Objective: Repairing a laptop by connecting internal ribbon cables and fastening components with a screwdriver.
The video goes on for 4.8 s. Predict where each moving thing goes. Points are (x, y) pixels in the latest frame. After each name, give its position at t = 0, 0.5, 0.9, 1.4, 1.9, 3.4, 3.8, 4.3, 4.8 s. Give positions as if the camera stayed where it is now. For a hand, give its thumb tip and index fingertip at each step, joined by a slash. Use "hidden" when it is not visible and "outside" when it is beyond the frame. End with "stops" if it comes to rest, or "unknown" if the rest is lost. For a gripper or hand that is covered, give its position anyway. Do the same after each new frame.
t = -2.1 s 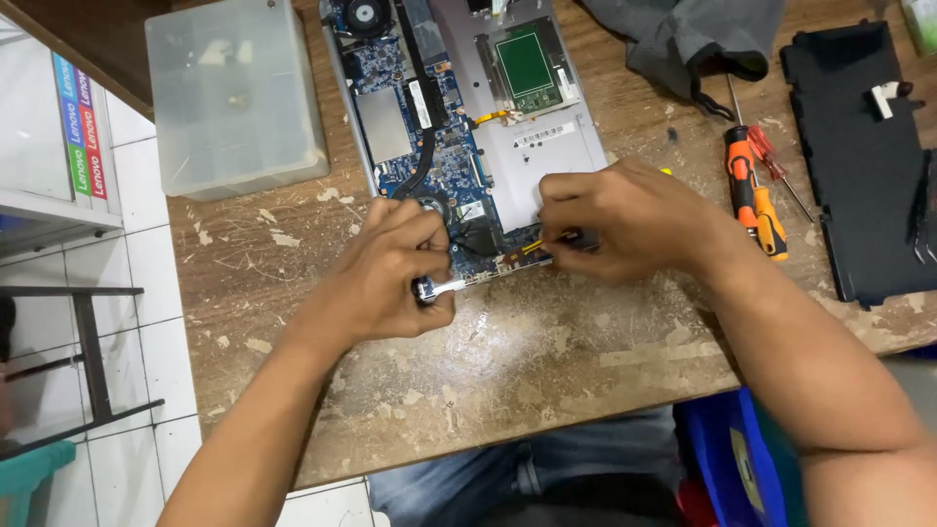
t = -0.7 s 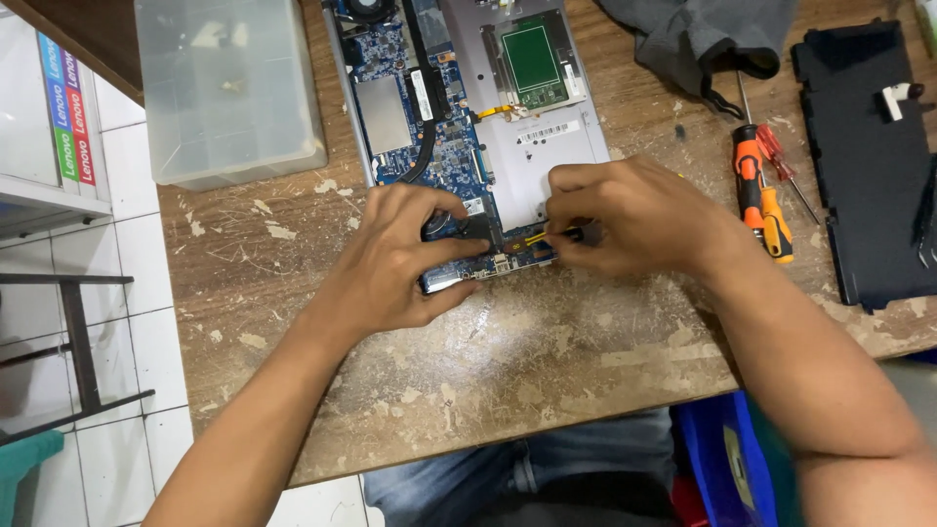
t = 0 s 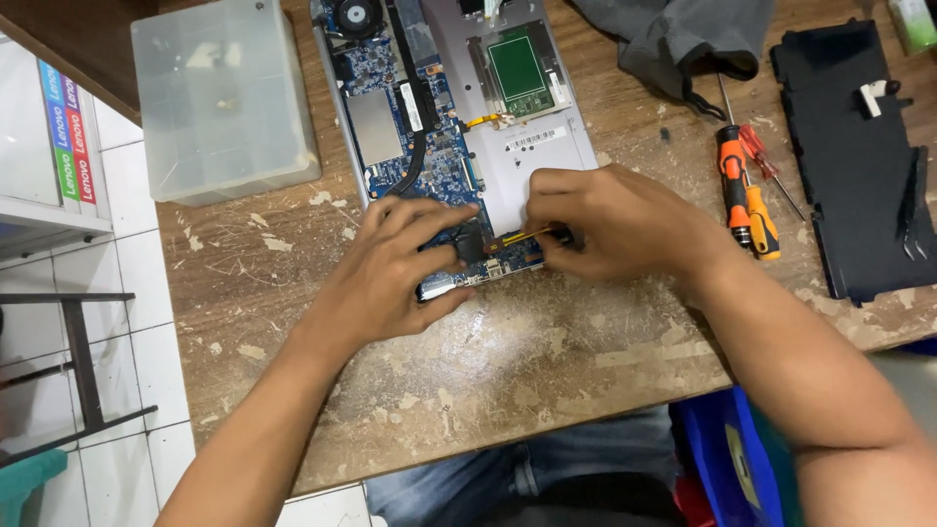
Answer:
small yellow-handled brush: (533, 233) (517, 222) (509, 227) (513, 238) stops
left hand: (471, 292)/(458, 274) (456, 255)/(445, 262) (451, 246)/(449, 240) (450, 248)/(439, 240) (433, 245)/(430, 242) (433, 242)/(432, 237) (421, 249)/(426, 238) (432, 242)/(429, 237) (427, 241)/(427, 237)
right hand: (550, 239)/(540, 245) (532, 223)/(523, 230) (529, 229)/(528, 239) (537, 242)/(535, 249) (532, 238)/(525, 245) (538, 232)/(530, 237) (537, 235)/(529, 238) (532, 237)/(526, 242) (532, 237)/(522, 242)

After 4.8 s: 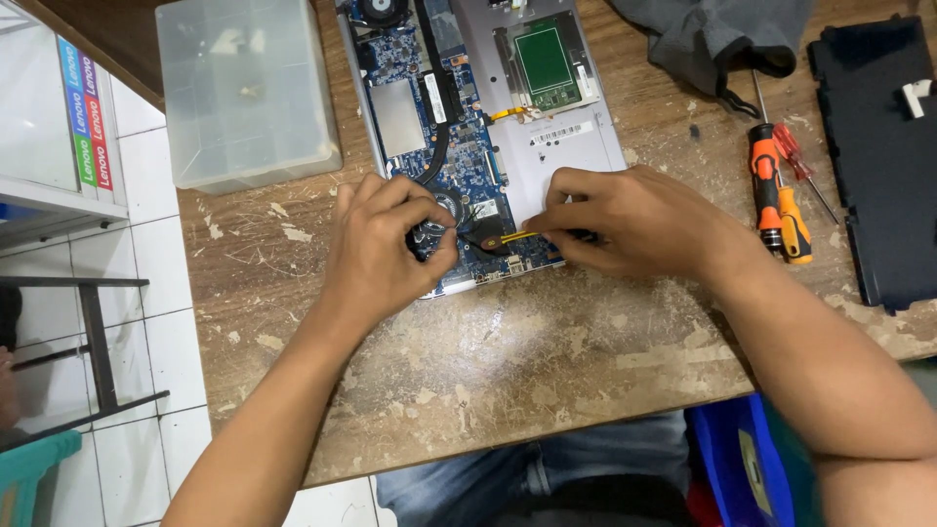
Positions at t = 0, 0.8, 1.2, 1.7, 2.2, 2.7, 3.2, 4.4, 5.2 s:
small yellow-handled brush: (531, 233) (531, 234) (531, 235) (531, 235) (533, 232) (526, 237) (524, 239) (528, 246) (567, 234)
left hand: (446, 235)/(447, 231) (455, 232)/(456, 224) (461, 226)/(460, 222) (461, 226)/(458, 227) (447, 213)/(449, 214) (427, 227)/(443, 233) (433, 240)/(450, 245) (433, 244)/(448, 252) (451, 275)/(467, 275)
right hand: (554, 234)/(543, 239) (552, 235)/(540, 238) (553, 236)/(542, 239) (551, 236)/(540, 239) (554, 233)/(547, 236) (549, 238)/(538, 241) (545, 246)/(534, 249) (549, 249)/(547, 256) (592, 238)/(589, 241)

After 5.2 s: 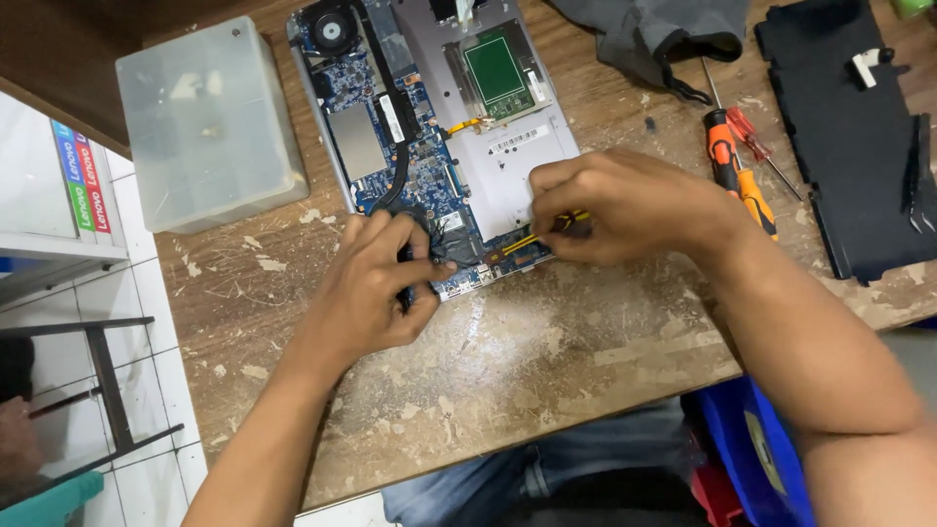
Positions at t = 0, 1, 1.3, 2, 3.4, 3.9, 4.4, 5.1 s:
small yellow-handled brush: (533, 237) (544, 224) (547, 228) (548, 213) (541, 226) (536, 221) (531, 231) (538, 254)
left hand: (424, 288)/(441, 287) (458, 282)/(469, 265) (474, 287)/(476, 256) (482, 285)/(476, 258) (483, 287)/(472, 239) (484, 285)/(470, 235) (484, 285)/(472, 242) (481, 285)/(477, 255)
right hand: (558, 239)/(554, 242) (554, 224)/(558, 230) (554, 232)/(563, 232) (557, 213)/(572, 214) (549, 232)/(562, 234) (547, 218)/(559, 224) (538, 236)/(552, 238) (545, 255)/(560, 261)

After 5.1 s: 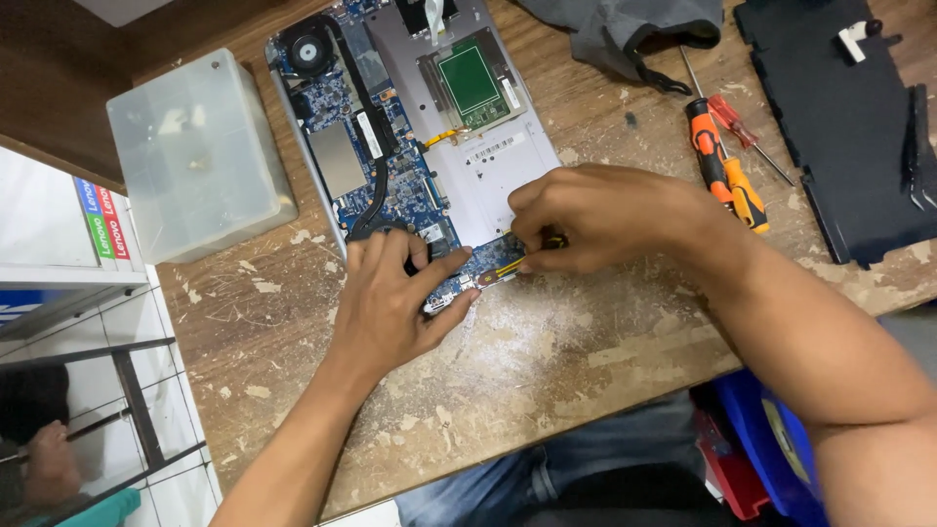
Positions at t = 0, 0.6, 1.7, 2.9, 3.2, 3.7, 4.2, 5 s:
small yellow-handled brush: (524, 259) (528, 235) (521, 230) (539, 229) (529, 235) (515, 228) (519, 217) (513, 234)
left hand: (471, 293)/(464, 264) (470, 291)/(466, 267) (458, 276)/(454, 276) (473, 296)/(466, 273) stops
right hand: (531, 259)/(547, 265) (537, 239)/(541, 237) (537, 232)/(527, 232) (535, 232)/(556, 217) (523, 240)/(547, 232) (513, 231)/(536, 218) (514, 221)/(543, 203) (520, 236)/(547, 223)

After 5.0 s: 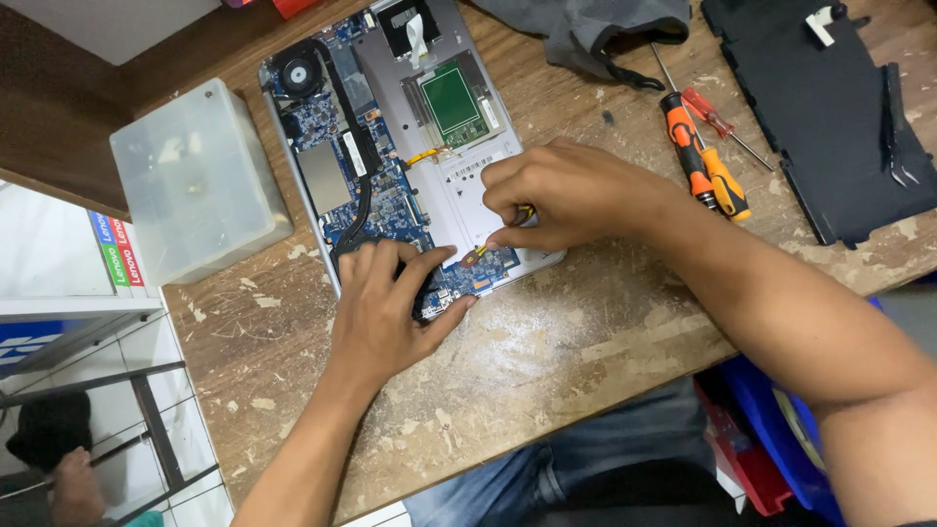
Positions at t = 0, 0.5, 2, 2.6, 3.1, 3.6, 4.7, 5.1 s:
small yellow-handled brush: (498, 236) (491, 245) (498, 261) (524, 252) (505, 250) (523, 239) (549, 229) (533, 242)
left hand: (468, 298)/(450, 252) (468, 299)/(448, 253) (466, 303)/(448, 265) (467, 305)/(452, 270) (469, 303)/(460, 283) (471, 300)/(458, 286) (503, 259)/(495, 257) (501, 271)/(494, 254)
right hand: (505, 237)/(529, 223) (498, 246)/(522, 235) (502, 261)/(523, 253) (528, 256)/(554, 245) (506, 251)/(529, 239) (527, 246)/(553, 233) (554, 231)/(577, 221) (535, 245)/(557, 235)

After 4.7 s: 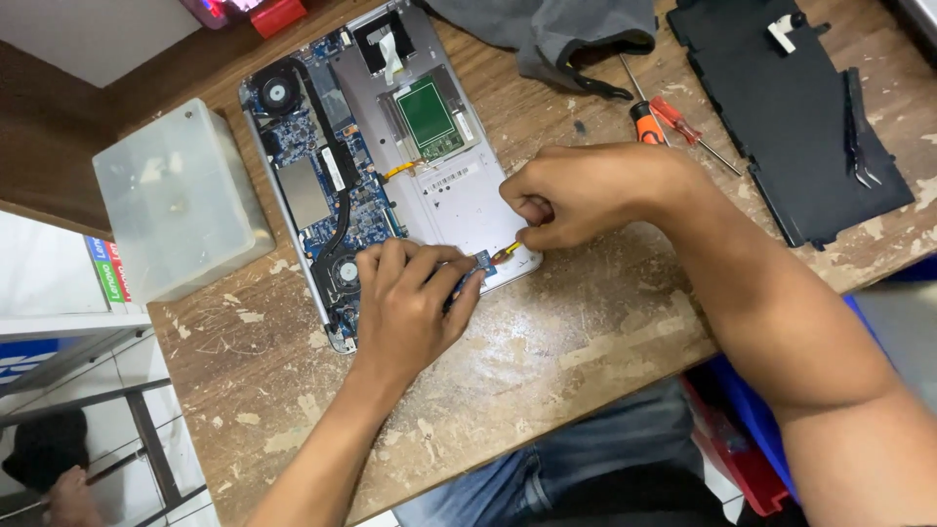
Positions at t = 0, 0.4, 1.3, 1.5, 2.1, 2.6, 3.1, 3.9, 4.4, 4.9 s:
opened silver laptop with exposed motherboard: (382, 177) (382, 177) (382, 177) (382, 177) (405, 199) (428, 223) (448, 216) (447, 215) (442, 226) (451, 277)
small yellow-handled brush: (524, 239) (509, 252) (498, 263) (493, 265) (506, 267) (506, 267) (478, 267) (437, 260) (433, 258) (427, 245)
left hand: (479, 269)/(471, 268) (478, 281)/(470, 265) (483, 294)/(467, 260) (483, 297)/(474, 260) (488, 340)/(470, 284) (468, 392)/(463, 321) (409, 283)/(315, 213) (419, 296)/(330, 216) (397, 316)/(339, 223) (380, 347)/(358, 245)
right hand: (529, 240)/(552, 230) (512, 255)/(533, 244) (503, 269)/(527, 254) (495, 265)/(520, 251) (505, 272)/(525, 249) (496, 286)/(516, 253) (500, 269)/(485, 264) (458, 265)/(442, 261) (454, 256)/(434, 255) (455, 247)/(438, 236)

